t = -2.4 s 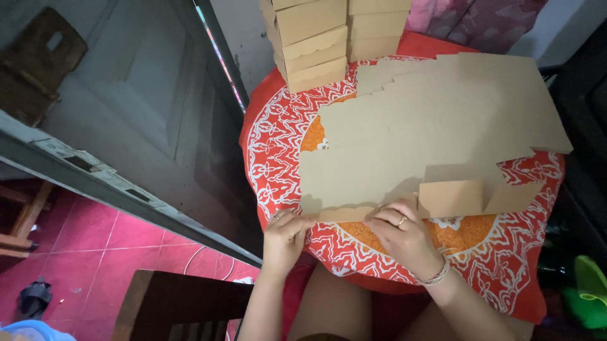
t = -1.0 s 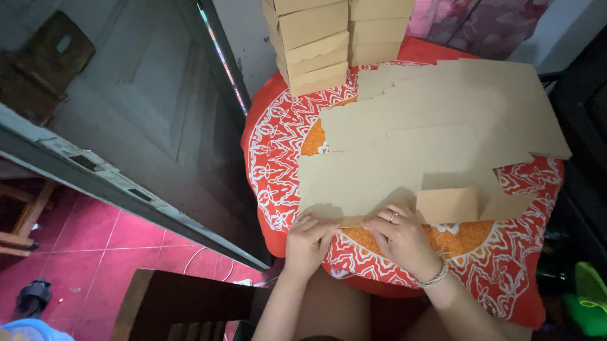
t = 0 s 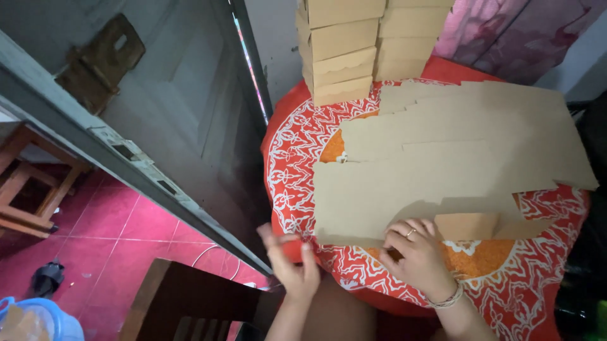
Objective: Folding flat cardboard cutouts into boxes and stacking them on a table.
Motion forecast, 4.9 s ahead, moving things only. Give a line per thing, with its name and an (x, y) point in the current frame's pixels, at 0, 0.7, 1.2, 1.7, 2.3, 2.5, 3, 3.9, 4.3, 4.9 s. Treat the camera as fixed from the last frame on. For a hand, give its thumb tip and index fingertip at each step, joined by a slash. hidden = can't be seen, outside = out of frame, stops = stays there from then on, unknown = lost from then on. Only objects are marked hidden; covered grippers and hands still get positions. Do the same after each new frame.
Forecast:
flat brown cardboard box cutout: (417, 193) (414, 200) (416, 201) (425, 203) (409, 202) (409, 204) (409, 204) (412, 199) (410, 198) (404, 199)
left hand: (304, 244)/(287, 238) (346, 245)/(310, 238) (360, 256)/(356, 239) (369, 254)/(368, 261) (361, 251)/(363, 247) (341, 243)/(355, 252) (372, 251)/(374, 256) (340, 255)/(336, 249) (323, 241)/(336, 247) (350, 287)/(333, 242)
right hand: (385, 246)/(390, 251) (386, 253)/(395, 268) (369, 270)/(372, 251) (374, 257)/(367, 234) (383, 248)/(372, 250) (374, 254)/(376, 246) (384, 248)/(384, 250) (387, 242)/(386, 244) (391, 242)/(388, 244) (396, 263)/(405, 246)

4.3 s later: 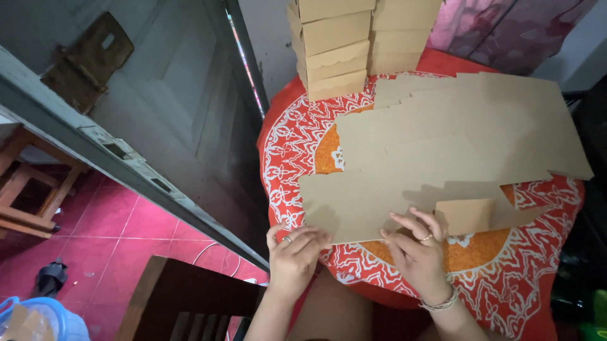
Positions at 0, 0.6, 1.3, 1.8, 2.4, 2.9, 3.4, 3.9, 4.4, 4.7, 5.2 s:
flat brown cardboard box cutout: (403, 191) (397, 192) (395, 193) (395, 193) (383, 191) (375, 203) (373, 201) (397, 186) (403, 180) (404, 182) (366, 198)
left hand: (318, 236)/(330, 242) (344, 281)/(328, 237) (337, 250)/(317, 251) (346, 266)/(321, 242) (297, 232)/(293, 231) (277, 228)/(272, 217) (316, 242)/(308, 223) (360, 254)/(339, 231) (387, 248)/(374, 249) (364, 255)/(370, 254) (397, 288)/(408, 278)
right hand: (385, 235)/(382, 238) (391, 257)/(399, 239) (380, 257)/(395, 238) (369, 247)/(371, 246) (452, 242)/(454, 240) (463, 252)/(460, 259) (486, 196)/(465, 183) (435, 283)/(423, 272) (441, 264)/(437, 258) (444, 278)/(434, 271) (477, 235)/(466, 227)

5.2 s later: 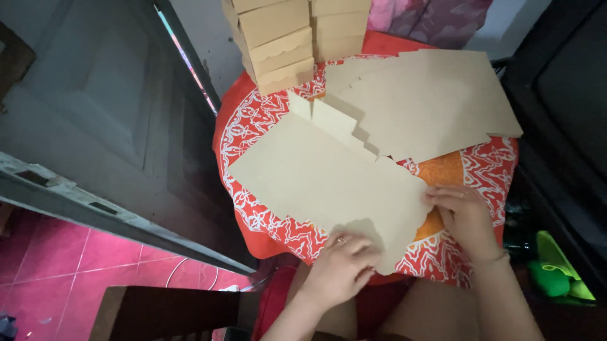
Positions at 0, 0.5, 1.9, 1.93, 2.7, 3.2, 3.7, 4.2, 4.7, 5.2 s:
flat brown cardboard box cutout: (330, 185) (331, 179) (332, 194) (332, 194) (332, 195) (330, 194) (331, 198) (324, 203) stops
left hand: (370, 267)/(379, 256) (380, 243)/(379, 240) (392, 261)/(385, 267) (391, 261)/(383, 268) (389, 268)/(382, 271) (389, 268)/(384, 269) (392, 263)/(389, 265) (401, 257)/(399, 250) (396, 258)/(397, 251) (397, 251)/(397, 250)
right hand: (436, 202)/(426, 197) (397, 258)/(396, 234) (420, 197)/(431, 175) (419, 198)/(429, 176) (435, 201)/(434, 192) (427, 204)/(429, 195) (435, 208)/(435, 199) (420, 246)/(418, 242) (421, 242)/(417, 235) (420, 242)/(412, 234)

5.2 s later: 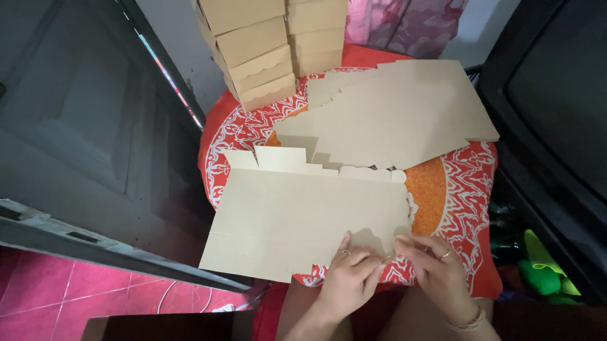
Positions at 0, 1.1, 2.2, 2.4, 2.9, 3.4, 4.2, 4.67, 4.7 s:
left hand: (382, 263)/(383, 263) (381, 266)/(382, 264) (389, 248)/(377, 217) (388, 248)/(376, 216) (406, 244)/(403, 215) (373, 236)/(369, 214) (364, 219)/(360, 220) (378, 241)/(375, 217) (382, 243)/(376, 216)
right hand: (406, 253)/(397, 246) (409, 255)/(406, 245) (411, 214)/(411, 189) (413, 208)/(408, 191) (409, 212)/(408, 189) (405, 237)/(403, 202) (391, 211)/(392, 213) (397, 240)/(383, 218) (395, 243)/(383, 218)

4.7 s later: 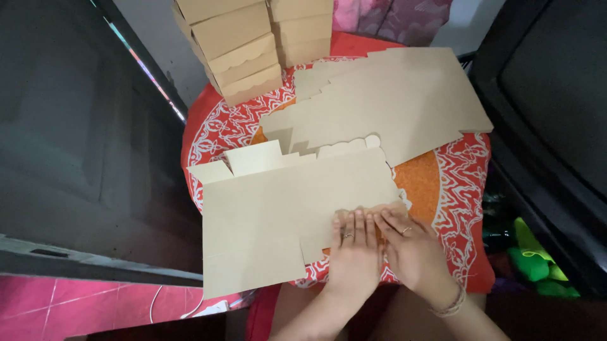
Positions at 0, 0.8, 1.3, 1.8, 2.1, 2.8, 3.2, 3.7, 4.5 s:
flat brown cardboard box cutout: (298, 207) (299, 205) (300, 207) (298, 209) (298, 209) (323, 212) stops
left hand: (376, 243)/(369, 216) (378, 253)/(360, 214) (350, 259)/(322, 216) (341, 259)/(311, 217) (342, 259)/(311, 217) (337, 250)/(330, 231) (330, 242)/(330, 219) (368, 274)/(350, 230) (368, 267)/(347, 230)
right hand: (389, 243)/(376, 217) (382, 252)/(372, 217) (365, 250)/(378, 215) (340, 259)/(328, 229) (332, 251)/(324, 234) (358, 230)/(358, 230) (354, 223)/(349, 213) (363, 248)/(359, 228) (362, 252)/(356, 227)

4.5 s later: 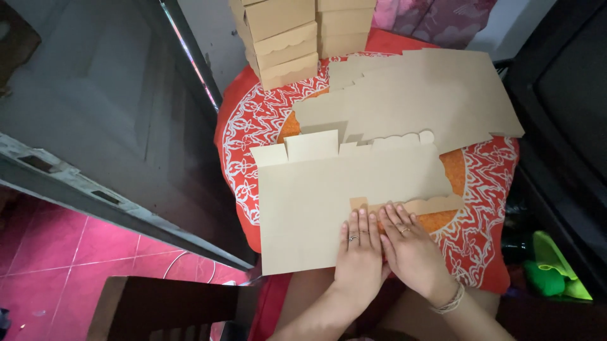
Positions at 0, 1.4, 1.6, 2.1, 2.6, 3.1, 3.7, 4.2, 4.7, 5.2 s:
left hand: (388, 252)/(372, 214) (329, 264)/(340, 228) (323, 254)/(330, 234) (313, 233)/(319, 224) (313, 216)/(305, 196) (358, 249)/(329, 201) (349, 249)/(327, 204) (345, 250)/(324, 204) (349, 253)/(309, 208) (288, 270)/(296, 220)
right hand: (385, 236)/(380, 212) (381, 240)/(385, 237) (372, 242)/(368, 237) (345, 230)/(350, 230) (349, 213)/(354, 191) (344, 224)/(335, 212) (344, 237)/(339, 219) (342, 244)/(341, 222) (346, 244)/(341, 223) (353, 246)/(348, 225)

